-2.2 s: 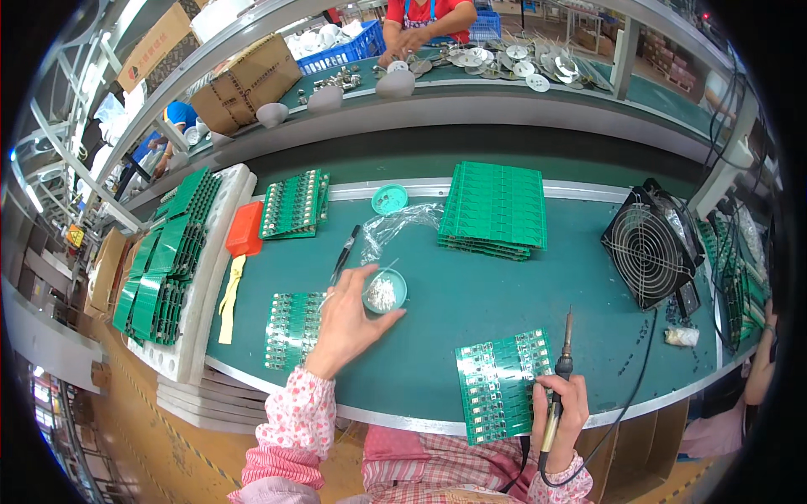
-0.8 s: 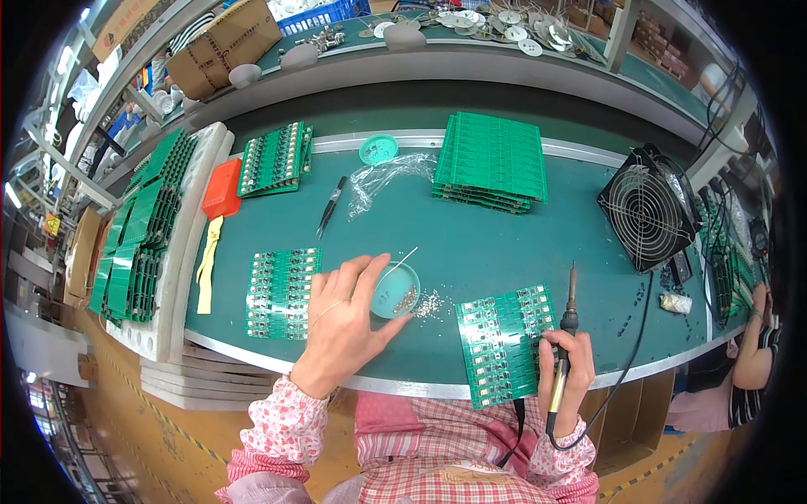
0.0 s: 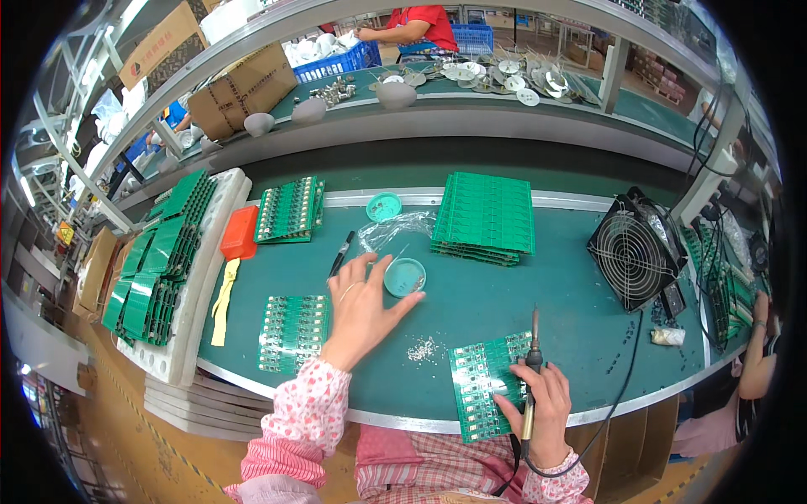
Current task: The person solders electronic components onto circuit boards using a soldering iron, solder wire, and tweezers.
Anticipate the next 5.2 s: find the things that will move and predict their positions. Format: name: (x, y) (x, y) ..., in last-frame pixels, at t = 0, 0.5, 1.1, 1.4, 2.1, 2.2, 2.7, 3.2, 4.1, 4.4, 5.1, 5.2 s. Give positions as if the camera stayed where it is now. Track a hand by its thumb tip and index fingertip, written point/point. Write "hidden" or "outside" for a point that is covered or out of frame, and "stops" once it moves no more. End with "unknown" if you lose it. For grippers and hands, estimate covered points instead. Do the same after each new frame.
soldering iron: (532, 370) (516, 389) (541, 383) (526, 369) (530, 368) (532, 370) (516, 383) (499, 383) (489, 392) (470, 399) (539, 370) (541, 370)
black tweezers: (340, 255) (340, 255) (340, 255) (336, 261) (332, 277) (341, 309) (413, 411) (414, 409) (350, 418) (413, 428) (371, 369) (369, 361)
silver solder wire: (383, 263) (431, 409) hidden hidden (336, 253) (356, 288) (437, 394) (429, 401) (408, 403) (400, 404) (385, 364) (385, 355)
green circuit board panel: (496, 386) (507, 391) (510, 399) (505, 387) (501, 384) stops
left hand: (414, 298)/(386, 259) (463, 409)/(458, 406) (334, 249)/(324, 251) (322, 257)/(321, 248) (343, 286)/(344, 275) (357, 321)/(356, 309) (414, 407)/(430, 393) (425, 413)/(446, 388) (394, 414)/(392, 401) (430, 430)/(440, 410) (385, 376)/(384, 362) (385, 371)/(385, 358)
right hand: (502, 396)/(517, 369) (496, 411)/(497, 397) (513, 402)/(524, 390) (504, 393)/(509, 375) (509, 391)/(513, 369) (507, 394)/(514, 373) (487, 409)/(490, 380) (468, 412)/(475, 401) (462, 427)/(460, 416) (452, 434)/(448, 418) (513, 385)/(516, 375) (517, 384)/(520, 374)

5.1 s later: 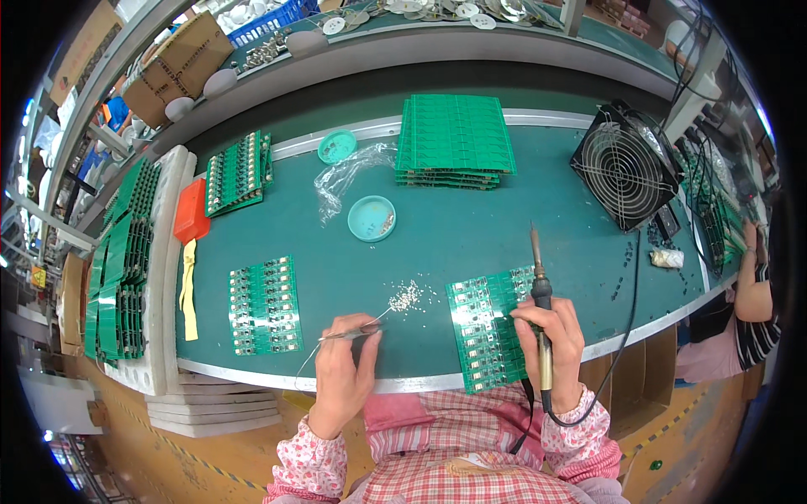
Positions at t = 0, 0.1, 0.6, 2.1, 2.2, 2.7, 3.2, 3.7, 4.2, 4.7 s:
soldering iron: (542, 305) (544, 305) (545, 305) (526, 306) (523, 301) (539, 309) (562, 323) (557, 337) (556, 340) (548, 340)
black tweezers: (353, 333) (349, 324) (344, 318) (397, 308) (415, 298) (424, 311) (432, 313) stops
silver solder wire: (369, 323) (368, 312) (360, 310) (412, 303) (431, 293) (432, 307) stops
left hand: (372, 335)/(368, 321) (371, 330)/(367, 315) (370, 321)/(364, 309) (418, 310)/(416, 301) (437, 303)/(433, 292) (447, 317)/(444, 304) (449, 310)/(449, 299) stops
right hand: (516, 324)/(518, 314) (520, 323)/(522, 312) (520, 322)/(523, 311) (508, 334)/(508, 307) (504, 332)/(505, 303) (512, 339)/(520, 304) (541, 333)/(547, 310) (538, 346)/(549, 331) (545, 348)/(553, 333) (532, 344)/(541, 331)

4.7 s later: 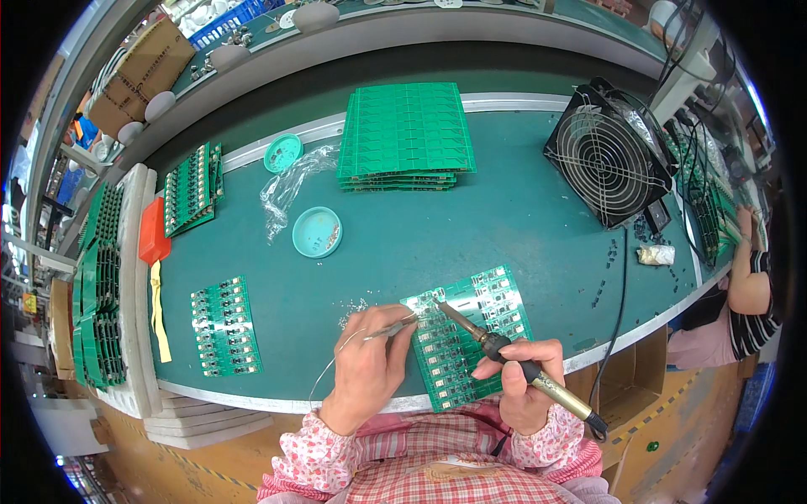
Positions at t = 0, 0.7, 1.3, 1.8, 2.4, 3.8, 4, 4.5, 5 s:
soldering iron: (514, 362) (497, 358) (489, 368) (491, 338) (505, 316) (509, 330) (509, 331) (518, 367) (504, 371)
black tweezers: (392, 328) (393, 328) (393, 327) (393, 325) (355, 330) (380, 331) stops
silver solder wire: (390, 324) (389, 325) (389, 325) (388, 325) (363, 323) (386, 326) stops
right hand: (496, 367)/(507, 351) (477, 355)/(484, 346) (469, 370)/(477, 360) (467, 368)/(474, 334) (473, 347)/(488, 312) (484, 348)/(496, 325) (486, 348)/(497, 326) (496, 374)/(507, 358) (488, 377)/(494, 363)

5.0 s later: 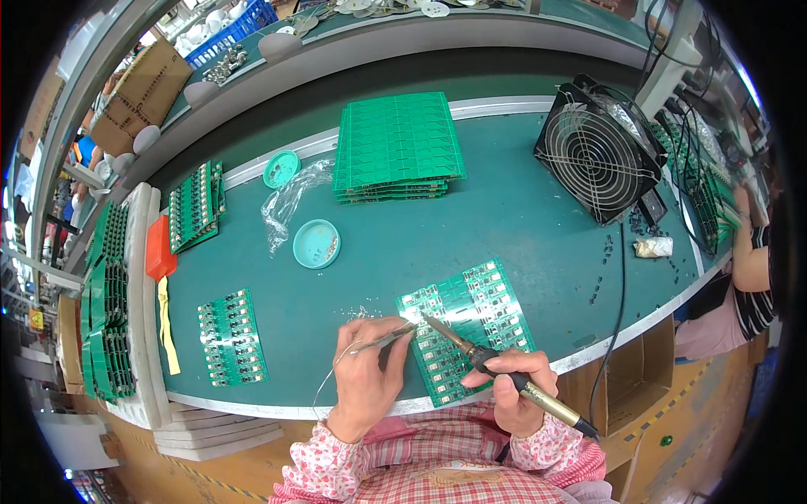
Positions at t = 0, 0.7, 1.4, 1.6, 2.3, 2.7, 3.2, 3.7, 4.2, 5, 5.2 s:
soldering iron: (502, 370) (499, 366) (487, 373) (500, 376) (483, 326) (493, 330) (493, 329) (492, 335) (493, 335) (498, 347) (509, 376)
black tweezers: (383, 339) (384, 341) (387, 340) (388, 340) (337, 356) (343, 347) (343, 347) (343, 350) (374, 342) (380, 341) (382, 339)
silver solder wire: (386, 335) (386, 336) (386, 336) (388, 337) (346, 347) (346, 343) (348, 342) (350, 345) (379, 337) stops
left hand: (403, 338)/(402, 327) (403, 338)/(402, 327) (405, 338)/(406, 328) (406, 339)/(406, 329) (362, 351)/(359, 341) (362, 347)/(361, 336) (366, 346)/(360, 336) (369, 348)/(366, 339) (402, 343)/(399, 333) (403, 338)/(402, 326) (403, 337)/(403, 325)
right hand: (486, 378)/(491, 363) (482, 365)/(485, 358) (469, 375)/(474, 367) (476, 378)/(482, 368) (454, 364)/(468, 319) (463, 359)/(478, 324) (464, 359)/(479, 325) (464, 362)/(478, 325) (463, 362)/(479, 325) (469, 369)/(485, 341) (489, 381)/(497, 368)

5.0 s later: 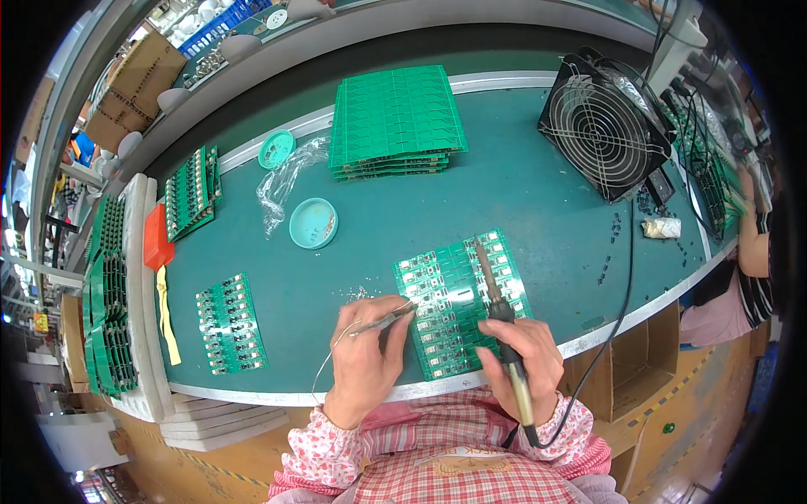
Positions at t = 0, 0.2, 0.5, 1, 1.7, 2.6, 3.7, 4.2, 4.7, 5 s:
soldering iron: (506, 329) (517, 360) (511, 353) (506, 351) (493, 354) (510, 352) (478, 331) (485, 309) (512, 315) (512, 314)
black tweezers: (382, 323) (384, 321) (385, 319) (387, 319) (391, 317) (391, 317) (381, 393) (356, 371) (342, 343) (341, 343)
silver solder wire: (383, 316) (384, 316) (383, 315) (384, 315) (386, 315) (387, 314) (368, 377) (376, 361) (361, 330) (360, 332)
left hand: (406, 320)/(405, 307) (406, 319)/(406, 306) (405, 317)/(405, 305) (404, 318)/(405, 307) (410, 316)/(408, 304) (409, 316)/(409, 307) (394, 384)/(398, 371) (376, 368)/(376, 355) (363, 342)/(358, 328) (363, 342)/(359, 329)
right hand: (475, 352)/(492, 322) (496, 365)/(504, 351) (494, 360)/(500, 343) (490, 359)/(494, 342) (472, 353)/(478, 342) (482, 359)/(492, 339) (450, 376)/(453, 364) (456, 358)/(459, 348) (484, 343)/(485, 331) (483, 344)/(485, 332)

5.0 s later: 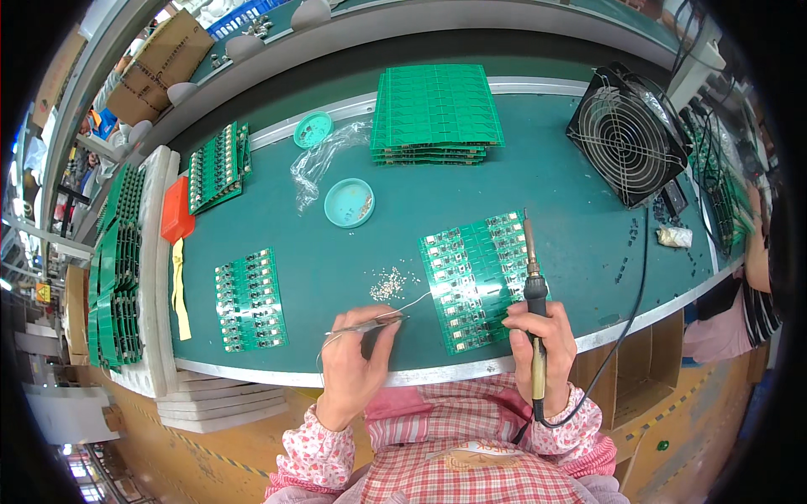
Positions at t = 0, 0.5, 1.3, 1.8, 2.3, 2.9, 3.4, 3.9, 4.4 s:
soldering iron: (536, 304) (537, 303) (547, 333) (547, 332) (558, 334) (554, 333) (525, 336) (521, 338) (512, 343)
black tweezers: (366, 325) (364, 325) (401, 299) (402, 299) (403, 300) (404, 299) (412, 300) stops
silver solder wire: (386, 315) (385, 315) (407, 295) stops
left hand: (387, 325)/(385, 312) (387, 324)/(382, 312) (422, 300)/(419, 286) unknown
right hand: (507, 332)/(511, 319) (507, 332)/(514, 317) (529, 340)/(539, 322) (529, 340)/(539, 326) (546, 355)/(554, 330) (540, 354)/(551, 328) (505, 333)/(512, 323) (495, 339)/(504, 326) (490, 346)/(498, 332)

